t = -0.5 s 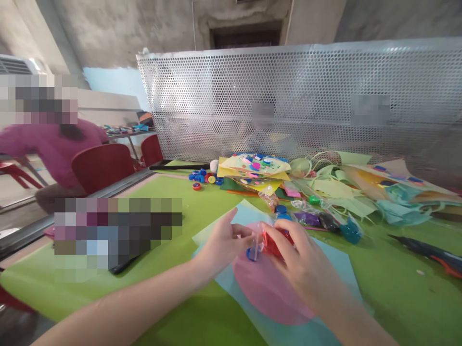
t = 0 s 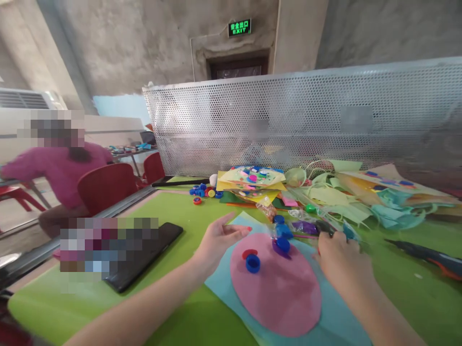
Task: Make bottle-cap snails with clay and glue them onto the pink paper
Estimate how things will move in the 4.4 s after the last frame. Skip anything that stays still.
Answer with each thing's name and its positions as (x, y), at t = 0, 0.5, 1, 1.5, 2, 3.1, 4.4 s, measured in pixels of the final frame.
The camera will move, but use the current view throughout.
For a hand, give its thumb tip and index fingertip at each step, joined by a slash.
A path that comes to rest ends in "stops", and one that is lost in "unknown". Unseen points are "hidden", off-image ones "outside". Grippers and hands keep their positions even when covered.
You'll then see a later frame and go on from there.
plastic bag of red clay: (299, 257) (333, 262) stops
left hand: (251, 228)/(239, 210) (266, 251)/(255, 224) (267, 255)/(255, 228) (266, 253)/(251, 230) (260, 242)/(245, 221) (250, 232)/(249, 218) (260, 249)/(260, 232)
right hand: (316, 246)/(319, 245) (265, 258)/(256, 251) (269, 255)/(264, 258) (269, 255)/(262, 257) (285, 242)/(277, 243) (276, 254)/(276, 268) (273, 259)/(272, 267)

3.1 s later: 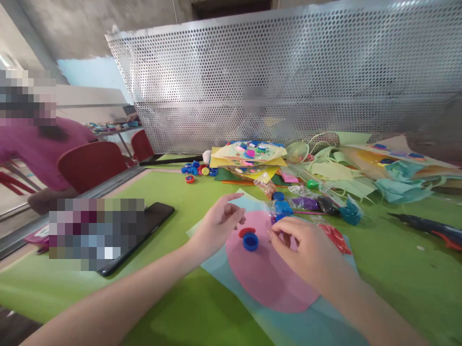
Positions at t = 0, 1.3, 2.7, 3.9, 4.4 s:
blue bottle-cap snail with red clay body: (250, 240) (250, 240) (248, 237) (269, 217) (261, 229)
left hand: (245, 210)/(244, 195) (257, 228)/(257, 209) (251, 215)/(243, 194) (255, 229)/(264, 217) (254, 230)/(262, 229)
right hand: (274, 233)/(274, 246) (270, 237)/(270, 245) (250, 251)/(251, 229) (271, 224)/(274, 225) (265, 234)/(268, 236)

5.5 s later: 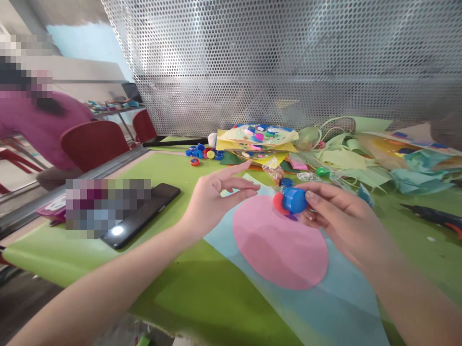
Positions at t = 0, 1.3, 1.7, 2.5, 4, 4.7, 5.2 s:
blue bottle-cap snail with red clay body: (291, 201) (286, 213) (288, 212) (283, 210) (285, 207) (268, 214) (263, 229)
plastic bag of red clay: (348, 225) (348, 225) (348, 225) (348, 225) (348, 225) (348, 225) (332, 221)
left hand: (257, 190)/(252, 163) (264, 201)/(251, 168) (267, 201)/(256, 169) (265, 194)/(261, 163) (266, 203)/(249, 158) (254, 182)/(237, 155) (254, 190)/(246, 171)
right hand: (305, 191)/(293, 191) (295, 206)/(288, 201) (296, 206)/(288, 201) (292, 210)/(283, 200) (292, 205)/(289, 198) (271, 224)/(262, 221) (323, 212)/(338, 211)

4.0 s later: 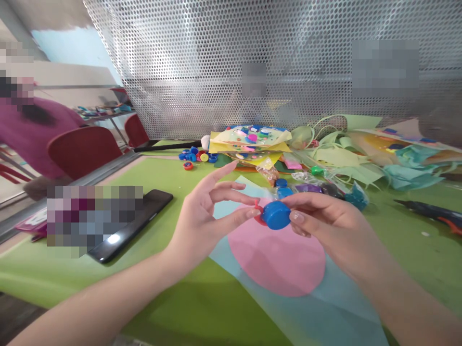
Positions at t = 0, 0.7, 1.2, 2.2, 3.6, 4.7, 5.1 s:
blue bottle-cap snail with red clay body: (274, 215) (260, 220) (255, 237) stops
plastic bag of red clay: hidden (342, 225) (328, 221) (278, 219) (318, 210) (316, 202) (324, 212)
left hand: (258, 208)/(240, 162) (245, 187)/(228, 159) (245, 195)/(237, 175) (256, 213)/(237, 159) (250, 198)/(230, 161) (254, 206)/(247, 178) (252, 206)/(248, 180)
right hand: (285, 209)/(282, 202) (266, 229)/(256, 226) (319, 212)/(333, 211) (267, 229)/(262, 198) (309, 212)/(318, 211) (294, 198)/(302, 197) (317, 209)/(323, 211)

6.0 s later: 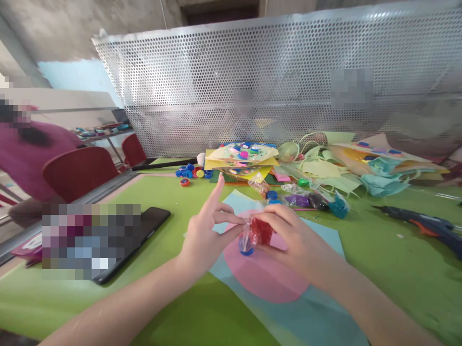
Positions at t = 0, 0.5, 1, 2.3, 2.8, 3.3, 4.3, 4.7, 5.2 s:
blue bottle-cap snail with red clay body: (246, 247) (246, 247) (244, 245) (247, 234) (249, 232) (250, 229) (256, 236) (262, 230) (261, 224)
plastic bag of red clay: (260, 232) (298, 213) (314, 229) (314, 229) (314, 229) (314, 229) hidden hidden hidden
left hand: (247, 222)/(229, 179) (234, 201)/(215, 174) (242, 213)/(234, 187) (236, 205)/(239, 209) (237, 207)/(236, 223) (243, 210)/(241, 224) (250, 215)/(247, 229) (242, 203)/(238, 225) (240, 207)/(244, 214)
right hand: (257, 242)/(250, 221) (292, 218)/(295, 212) (254, 252)/(250, 246) (265, 239)/(256, 247) (261, 244)/(262, 253) (262, 243)/(253, 244) (264, 242)/(258, 240) (268, 235)/(264, 230) (268, 221)/(262, 211)

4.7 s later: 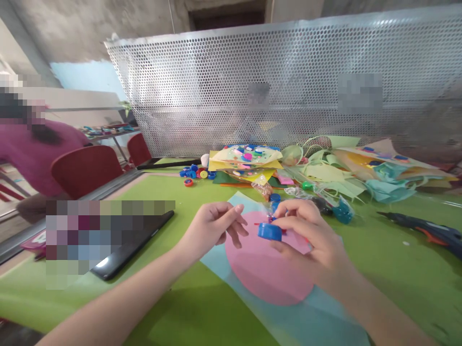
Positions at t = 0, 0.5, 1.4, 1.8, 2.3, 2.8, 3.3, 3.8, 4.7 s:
left hand: (246, 205)/(242, 226) (244, 208)/(248, 215) (251, 220)/(244, 220) (248, 215)/(247, 219) (249, 216)/(250, 220) (252, 220)/(245, 226) (253, 222)/(246, 226) (252, 219)/(251, 228) (252, 217)/(262, 225)
right hand: (273, 237)/(269, 231) (272, 223)/(266, 213) (281, 220)/(279, 216) (277, 221)/(277, 217) (275, 223)/(274, 220) (273, 228)/(271, 221) stops

